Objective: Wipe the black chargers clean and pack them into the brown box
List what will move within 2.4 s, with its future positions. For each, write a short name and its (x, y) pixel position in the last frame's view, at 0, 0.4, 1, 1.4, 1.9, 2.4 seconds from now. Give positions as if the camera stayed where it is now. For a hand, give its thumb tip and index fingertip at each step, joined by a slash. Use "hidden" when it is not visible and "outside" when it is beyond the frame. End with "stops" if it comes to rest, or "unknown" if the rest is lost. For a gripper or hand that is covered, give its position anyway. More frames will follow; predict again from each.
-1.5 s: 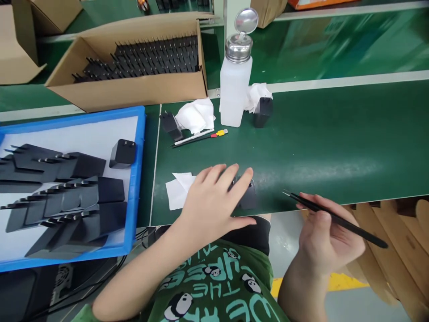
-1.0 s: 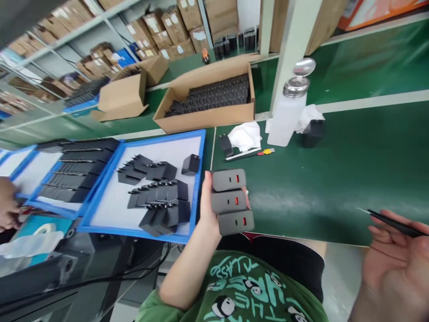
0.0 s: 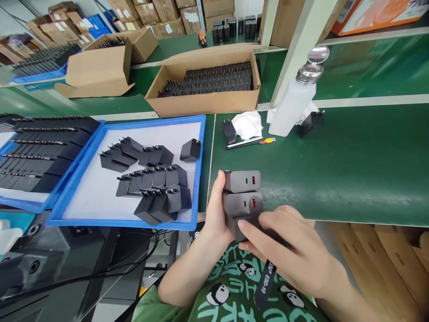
black tweezers: (267, 279) (302, 268) (352, 186) (359, 174) stops
bunch of three black chargers: (243, 204) (241, 204) (260, 203) (305, 196) (295, 193) (288, 193)
left hand: (220, 168)/(248, 185) (216, 169)/(244, 185) (277, 204)/(260, 182) (312, 217)/(308, 173) (289, 212)/(286, 169) (284, 203)/(287, 166)
right hand: (256, 235)/(245, 229) (278, 233)/(273, 225) (348, 191)/(343, 181) (373, 193)/(374, 176) (305, 210)/(305, 183) (298, 207)/(293, 200)

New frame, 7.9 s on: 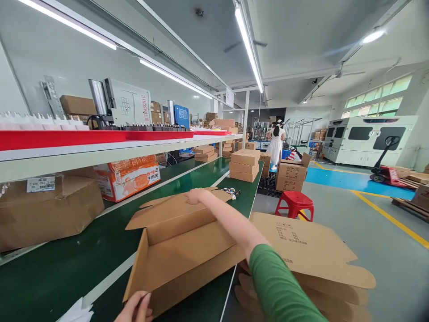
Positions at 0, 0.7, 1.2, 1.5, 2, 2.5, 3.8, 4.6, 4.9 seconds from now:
brown cardboard box: (184, 246) (138, 302) outside outside outside outside outside (183, 251) (182, 254)
row of five black chargers: hidden hidden hidden hidden hidden hidden hidden (145, 286) (135, 291)

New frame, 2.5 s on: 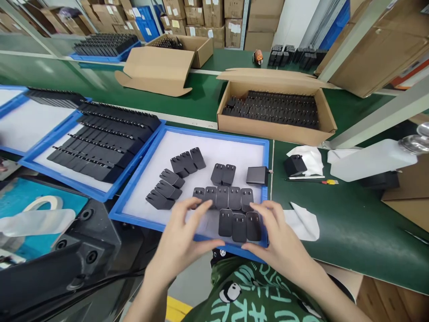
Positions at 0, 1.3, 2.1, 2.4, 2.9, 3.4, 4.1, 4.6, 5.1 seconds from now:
brown cardboard box: (412, 192) (412, 192) outside outside outside outside outside outside outside
row of five black chargers: (223, 198) (421, 179) (402, 188) (398, 184) (390, 172) (381, 163) (366, 161) (365, 161) (371, 163)
left hand: (220, 234)/(212, 201) outside outside outside outside/(423, 203) outside/(421, 201) (428, 210)/(421, 199) (428, 210)/(419, 200) outside
right hand: (248, 241)/(250, 204) outside outside outside (428, 205)/outside (408, 189)/outside (402, 174)/(412, 153) (410, 179)/(415, 154) (410, 178)/(426, 155)

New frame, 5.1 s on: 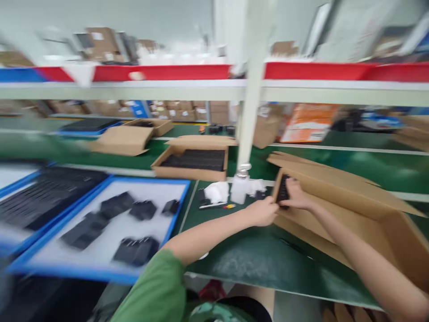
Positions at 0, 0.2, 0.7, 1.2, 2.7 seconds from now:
brown cardboard box: (342, 219) (292, 198) stops
row of three black chargers: (136, 250) (136, 250) (136, 250) (141, 242) (296, 184)
row of four black chargers: (86, 230) (86, 230) (86, 230) (86, 230) (207, 211)
pair of black chargers: (143, 210) (143, 210) (143, 210) (143, 210) (301, 184)
left hand: (277, 217)/(277, 211) (270, 217)/(280, 206) (109, 274)/(126, 229) (106, 240)/(113, 215) (223, 211)/(208, 179)

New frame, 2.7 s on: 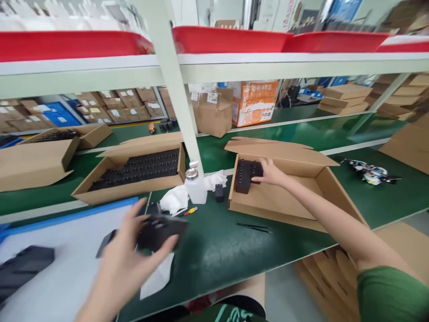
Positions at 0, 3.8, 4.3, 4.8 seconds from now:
row of four black chargers: (161, 233) (211, 190) (256, 189) (257, 186)
row of four black chargers: (23, 267) hidden hidden (206, 228)
right hand: (251, 175)/(256, 159) (206, 207)/(210, 157) (257, 204)/(250, 176) (258, 199)/(258, 177)

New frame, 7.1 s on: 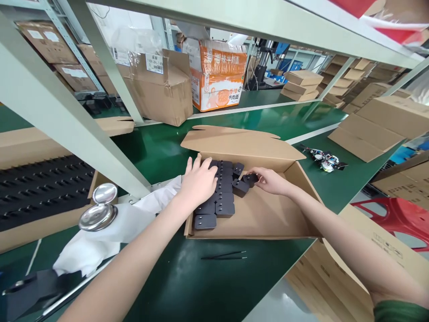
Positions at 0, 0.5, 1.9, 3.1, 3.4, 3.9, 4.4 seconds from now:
row of four black chargers: (243, 181) (236, 180) (241, 176) (238, 170) (239, 171) (240, 169) (237, 175)
left hand: (213, 177)/(215, 171) (213, 164)/(210, 162) (209, 169)/(212, 163) (210, 172)/(217, 176) (209, 173)/(216, 178) (207, 172)/(218, 170) (205, 172)/(215, 161)
right hand: (256, 183)/(247, 175) (246, 180)/(236, 164) (238, 183)/(240, 166) (228, 175)/(222, 171) (227, 175)/(222, 170) (229, 177)/(215, 179) (236, 166)/(234, 162)

